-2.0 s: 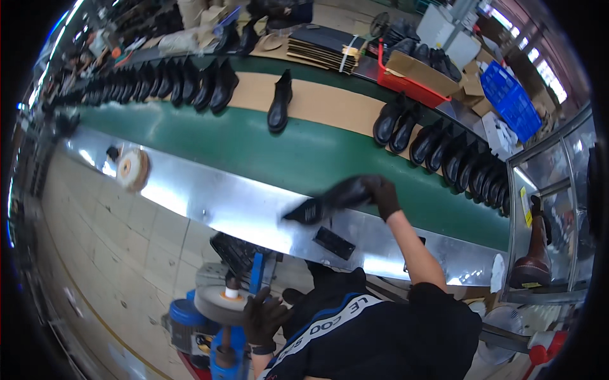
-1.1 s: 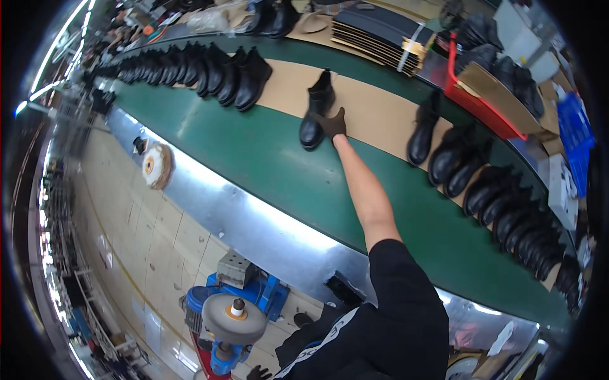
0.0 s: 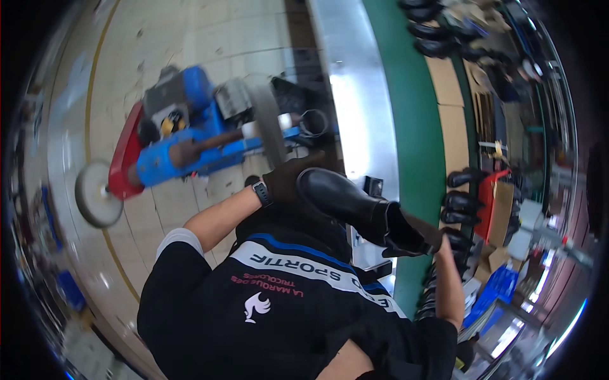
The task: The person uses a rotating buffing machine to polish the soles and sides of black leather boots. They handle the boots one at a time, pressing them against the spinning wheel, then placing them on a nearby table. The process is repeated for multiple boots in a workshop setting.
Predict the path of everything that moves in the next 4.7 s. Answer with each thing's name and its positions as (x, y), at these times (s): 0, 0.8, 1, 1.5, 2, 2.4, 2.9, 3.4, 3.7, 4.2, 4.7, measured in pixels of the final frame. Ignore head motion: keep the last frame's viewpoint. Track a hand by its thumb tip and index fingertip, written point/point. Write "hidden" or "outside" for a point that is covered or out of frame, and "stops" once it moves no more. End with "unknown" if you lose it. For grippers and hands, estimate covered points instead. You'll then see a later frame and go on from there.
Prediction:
black leather ankle boot: (362, 211) (290, 182) (296, 187) (288, 204) (279, 192) (298, 183) (281, 187) (282, 178) (291, 195) (288, 195) (279, 204)
left hand: (320, 164)/(336, 174) (258, 134)/(282, 134) (256, 139)/(281, 139) (257, 161)/(280, 163) (268, 159)/(285, 157) (258, 161)/(267, 160) (275, 152)/(273, 153) (312, 220)/(316, 215) (261, 182)/(261, 175) (266, 157)/(276, 157) (251, 177)/(254, 173)
right hand: (386, 238)/(379, 211) (295, 183)/(285, 181) (298, 200)/(291, 193) (307, 235)/(296, 199) (293, 216)/(291, 185) (313, 184)/(297, 189) (297, 184)/(286, 191) (296, 185)/(284, 188) (294, 189)/(282, 190) (290, 186)/(281, 189) (282, 198)/(274, 197)

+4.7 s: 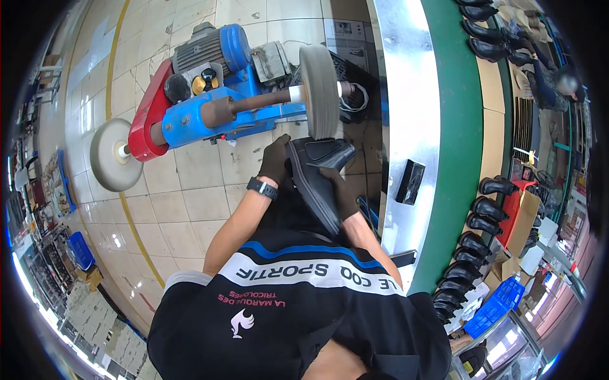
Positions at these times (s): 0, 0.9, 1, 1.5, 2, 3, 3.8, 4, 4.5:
black leather ankle boot: (319, 177) (340, 179) (337, 173) (342, 180) (324, 165) (339, 183) (317, 156) (309, 156) (391, 173)
left hand: (290, 144)/(293, 140) (324, 150)/(324, 133) (322, 144)/(323, 127) (321, 158)/(327, 148) (302, 142)/(310, 139) (310, 149)/(322, 162) (295, 149)/(300, 142) (290, 154)/(295, 147) (391, 160)/(403, 158)
right hand: (321, 171)/(312, 169) (358, 190)/(336, 179) (359, 181)/(329, 173) (366, 195)/(332, 181) (347, 163)/(320, 159) (359, 181)/(339, 175) (334, 149)/(327, 145) (329, 148)/(325, 142) (419, 206)/(417, 197)

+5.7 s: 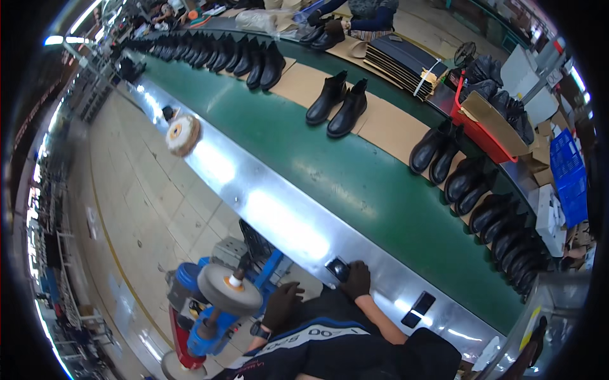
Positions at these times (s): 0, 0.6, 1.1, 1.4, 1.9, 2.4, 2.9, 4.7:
black leather ankle boot: (348, 109) (348, 109) (348, 109) (348, 109) (348, 109) (348, 109) (348, 109) (328, 221)
black polishing wax block: (339, 270) (350, 259) (274, 301) (269, 306) (270, 303) (273, 303) (267, 308) (377, 279)
left hand: (298, 295)/(301, 286) (323, 302)/(326, 295) (289, 310)/(283, 304) (285, 314)/(278, 309) (282, 310)/(280, 304) (282, 305)/(281, 299) (275, 309)/(273, 302) (306, 240)/(274, 196)
right hand: (339, 279)/(351, 267) (351, 270)/(369, 255) (279, 313)/(279, 294) (274, 316)/(275, 296) (274, 315)/(276, 290) (274, 317)/(274, 289) (270, 320)/(267, 294) (379, 224)/(381, 227)

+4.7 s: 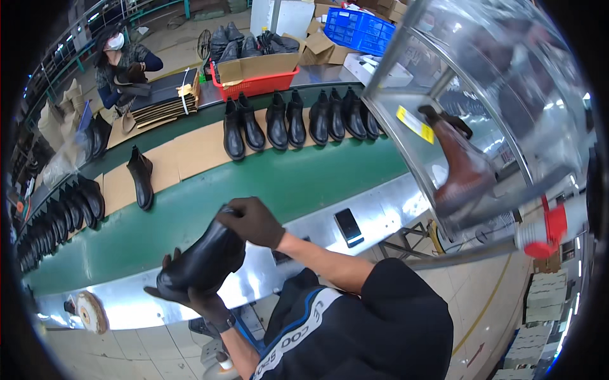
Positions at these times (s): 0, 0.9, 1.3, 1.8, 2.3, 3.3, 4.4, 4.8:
black leather ankle boot: (205, 258) (296, 345) (288, 341) (297, 332) (312, 307) (330, 318) (261, 349) (291, 361)
left hand: (192, 284)/(153, 281) (285, 345)/(273, 343) (274, 350)/(269, 341) (280, 338)/(261, 331) (272, 327)/(261, 318) (290, 347)/(279, 336) (256, 347)/(246, 340) (254, 357)/(254, 349)
right hand: (219, 221)/(226, 222) (333, 342)/(316, 340) (302, 349)/(300, 348) (317, 338)/(309, 341) (338, 308)/(329, 308) (352, 287)/(340, 291) (278, 364)/(283, 357) (309, 364)/(295, 351)

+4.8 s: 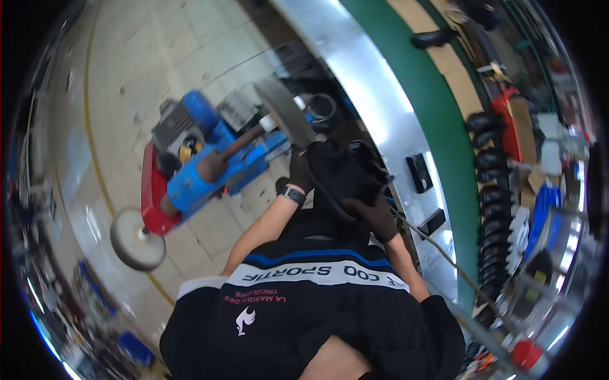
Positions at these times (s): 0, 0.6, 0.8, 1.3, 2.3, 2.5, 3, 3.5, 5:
black leather ankle boot: (343, 179) (328, 152) (341, 173) (304, 180) (310, 170) (318, 166) (331, 152) (339, 157) (332, 175)
left hand: (305, 139)/(319, 138) (286, 134)/(296, 125) (285, 147)/(306, 143) (297, 146)/(310, 144) (275, 165)/(270, 164) (291, 138)/(291, 142) (354, 180)/(361, 171) (290, 160)/(306, 163) (293, 165)/(301, 166)
right hand: (347, 200)/(351, 182) (325, 158)/(323, 160) (348, 187)/(348, 168) (322, 173)/(306, 155) (334, 146)/(327, 159) (331, 175)/(328, 169) (322, 167)/(312, 171) (338, 160)/(330, 160) (331, 191)/(343, 155)

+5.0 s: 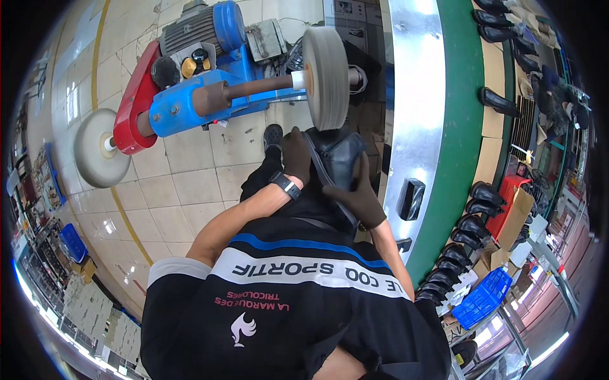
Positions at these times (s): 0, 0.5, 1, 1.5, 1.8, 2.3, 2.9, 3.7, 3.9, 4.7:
black leather ankle boot: (336, 166) (339, 150) (333, 174) (344, 160) (341, 168) (327, 143) (297, 132) (503, 174) (496, 179) (486, 193)
black leather ankle boot: (498, 102) (498, 102) (498, 102) (498, 102) (498, 102) (498, 102) (498, 102) (498, 102) (498, 102) (499, 123)
left hand: (300, 132)/(307, 138) (305, 124)/(317, 125) (326, 142)/(327, 132) (320, 137)/(331, 121) (318, 151)/(323, 137) (297, 128)/(305, 119) (272, 137)/(274, 132) (419, 66)/(424, 67) (386, 59)/(381, 60) (407, 80)/(394, 81)
right hand: (330, 187)/(357, 154) (333, 199)/(358, 157) (345, 197)/(343, 169) (374, 172)/(346, 159) (369, 187)/(342, 179) (349, 142)/(323, 139) (315, 125)/(308, 121) (488, 184)/(485, 177) (485, 176)/(482, 171) (492, 102)/(492, 109)

